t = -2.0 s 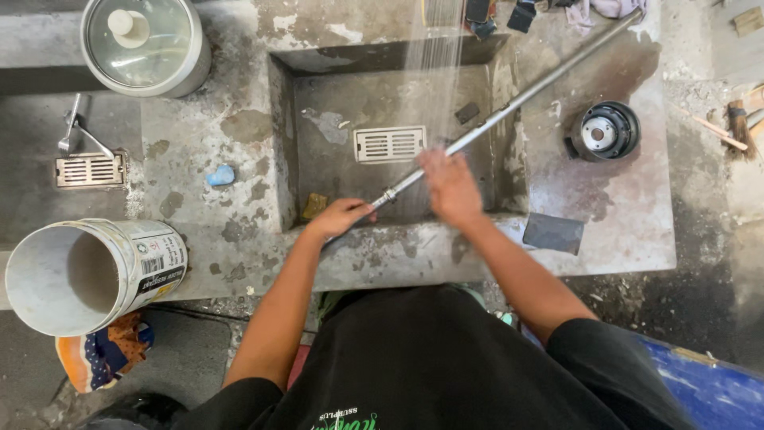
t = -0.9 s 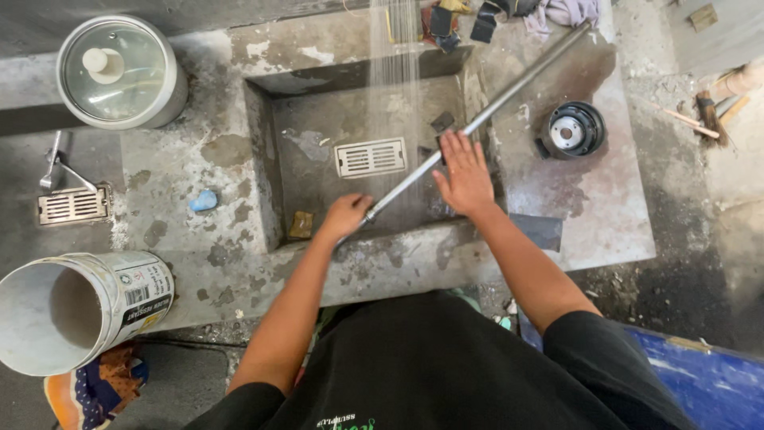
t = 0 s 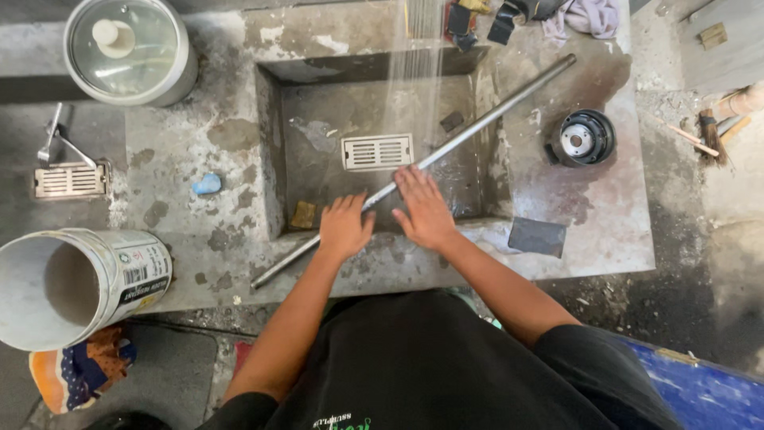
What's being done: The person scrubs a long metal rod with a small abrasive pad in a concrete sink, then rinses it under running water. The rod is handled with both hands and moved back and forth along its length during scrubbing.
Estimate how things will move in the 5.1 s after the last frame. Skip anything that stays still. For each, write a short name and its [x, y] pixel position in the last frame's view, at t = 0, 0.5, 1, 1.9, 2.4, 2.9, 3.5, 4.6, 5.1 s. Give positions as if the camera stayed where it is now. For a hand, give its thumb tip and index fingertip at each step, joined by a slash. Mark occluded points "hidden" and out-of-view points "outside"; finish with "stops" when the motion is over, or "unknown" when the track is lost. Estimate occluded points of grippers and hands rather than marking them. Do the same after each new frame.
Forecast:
long metal rod: [413, 171] [414, 172] [415, 174] [408, 178] [400, 180] [370, 189] [367, 193] [362, 199] [364, 193]
small dark abrasive pad: hidden hidden [459, 139] hidden hidden [475, 142] [473, 143] [472, 149] [434, 164]
left hand: [369, 214]/[361, 200] [372, 212]/[362, 205] [374, 211]/[366, 199] [368, 213]/[361, 198] [381, 208]/[370, 189] [379, 196]/[357, 198] [369, 191]/[352, 198] [365, 209]/[347, 203] [369, 201]/[343, 202]
right hand: [397, 207]/[402, 168] [424, 174]/[439, 136] [442, 158]/[460, 122] [393, 207]/[404, 167] [409, 184]/[425, 146] [456, 150]/[472, 122] [449, 164]/[471, 128] [452, 165]/[472, 134] [418, 185]/[435, 146]

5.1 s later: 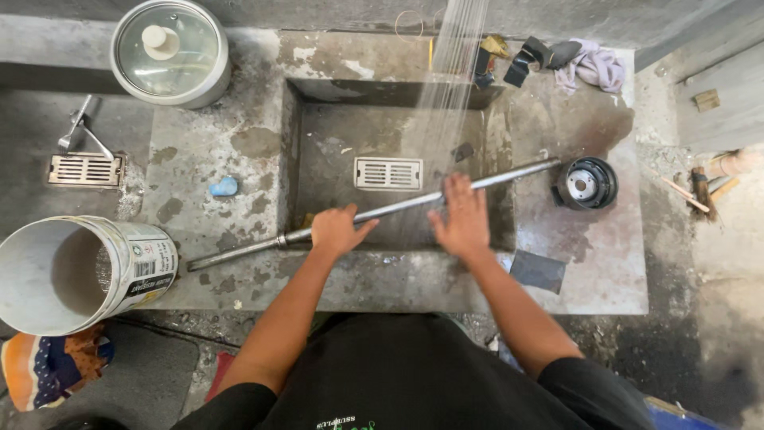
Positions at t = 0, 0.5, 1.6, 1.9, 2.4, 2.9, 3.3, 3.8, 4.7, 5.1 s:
long metal rod: [374, 214] [370, 216] [375, 219] [380, 219] [380, 220] [374, 221] [377, 220] [377, 224] [361, 236] [304, 256]
small dark abrasive pad: [445, 193] [422, 205] [455, 204] [502, 186] [484, 191] [448, 209] hidden hidden hidden [477, 202]
left hand: [377, 222]/[351, 220] [376, 222]/[351, 220] [374, 226]/[359, 223] [375, 228]/[359, 223] [376, 227]/[359, 221] [371, 230]/[357, 220] [376, 228]/[357, 228] [375, 231]/[360, 224] [366, 242]/[348, 234] [329, 252]/[310, 249]
right hand: [427, 212]/[448, 176] [414, 219]/[423, 192] [440, 218]/[466, 185] [478, 192]/[502, 170] [461, 203]/[485, 175] [435, 222]/[453, 188] [432, 219]/[458, 187] [468, 212]/[493, 182] [477, 213]/[505, 185] [457, 212]/[474, 186]

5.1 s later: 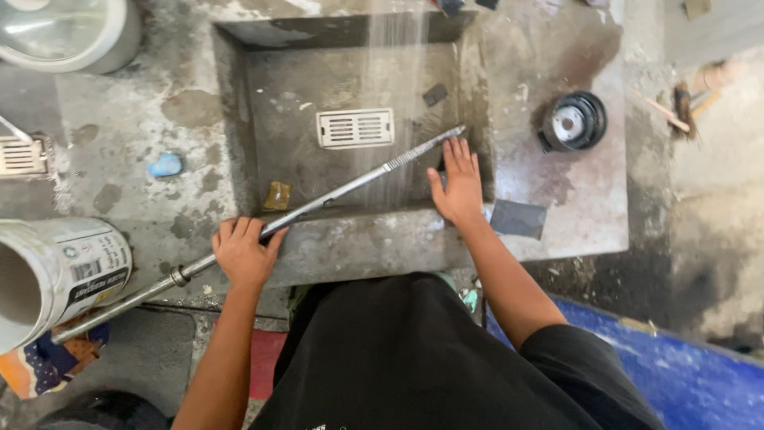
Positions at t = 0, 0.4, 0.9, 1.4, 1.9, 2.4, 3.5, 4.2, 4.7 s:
long metal rod: [259, 234] [233, 250] [246, 256] [260, 242] [217, 248] [232, 233] [252, 248] [242, 258] [246, 255]
small dark abrasive pad: [445, 153] [431, 153] [422, 152] [419, 137] [383, 155] [438, 140] [423, 148] [397, 100] [378, 142]
left hand: [287, 226]/[265, 225] [275, 231]/[254, 231] [262, 253]/[239, 251] [257, 254]/[237, 245] [283, 212]/[263, 198] [284, 205]/[268, 199] [357, 195]/[335, 190] stops
right hand: [424, 166]/[442, 135] [421, 168]/[440, 151] [416, 156]/[436, 147] [421, 127]/[423, 127] [385, 145]/[387, 139] [436, 125]/[441, 122] [405, 138]/[412, 130] [401, 73]/[390, 68] [356, 169]/[350, 154]

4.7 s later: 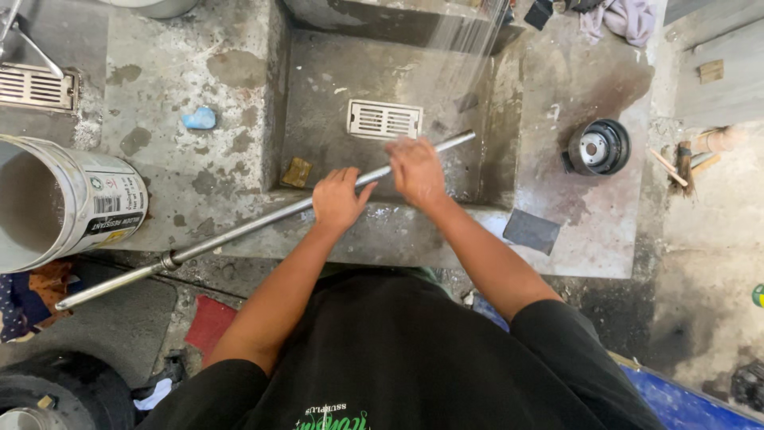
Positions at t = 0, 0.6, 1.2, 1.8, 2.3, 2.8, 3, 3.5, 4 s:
small dark abrasive pad: [415, 131] [386, 174] hidden hidden [386, 171] [390, 170] [405, 167] [391, 174] [447, 152]
right hand: [390, 154]/[386, 138] [393, 175]/[385, 156] [426, 155]/[420, 141] [415, 151]/[407, 138] [391, 167]/[387, 151] [400, 161]/[394, 152] [410, 157]/[403, 149] [396, 164]/[391, 155] [435, 143]/[437, 136]

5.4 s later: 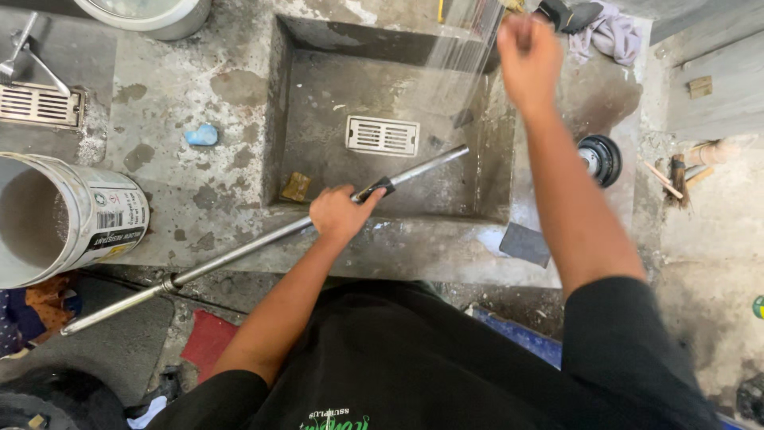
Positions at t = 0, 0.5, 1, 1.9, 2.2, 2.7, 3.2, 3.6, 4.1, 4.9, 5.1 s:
long metal rod: [266, 240] [267, 239] [268, 238] [272, 235] [269, 237] [269, 237] [274, 237] [278, 240] [288, 244] stops
left hand: [384, 191]/[351, 201] [382, 193]/[350, 203] [382, 194]/[352, 205] [379, 205]/[357, 204] [381, 205]/[357, 205] [380, 205]/[357, 205] [358, 210]/[342, 201] [180, 276]/[156, 292] [197, 283]/[184, 306] [199, 287]/[190, 304] [203, 284]/[193, 305]

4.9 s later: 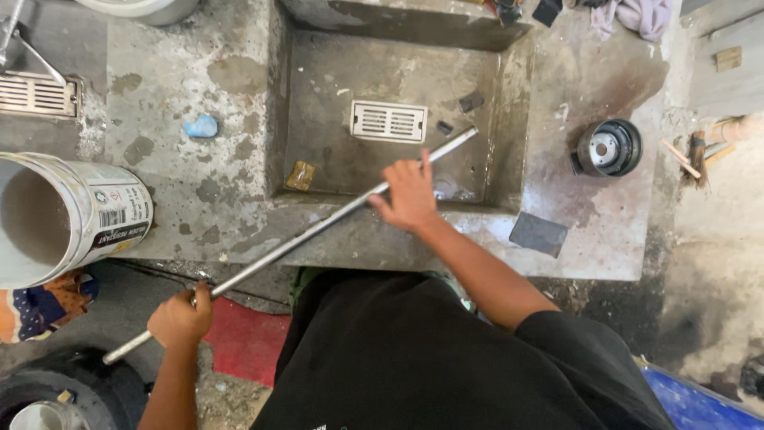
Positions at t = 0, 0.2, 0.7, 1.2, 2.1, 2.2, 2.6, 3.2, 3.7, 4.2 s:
right hand: [374, 193]/[393, 173] [385, 192]/[400, 167] [359, 202]/[373, 174] [380, 189]/[401, 172] [378, 208]/[394, 176] [398, 192]/[419, 168] [376, 211]/[395, 185] [385, 197]/[404, 171] [392, 186]/[413, 163] [431, 152]/[455, 121]

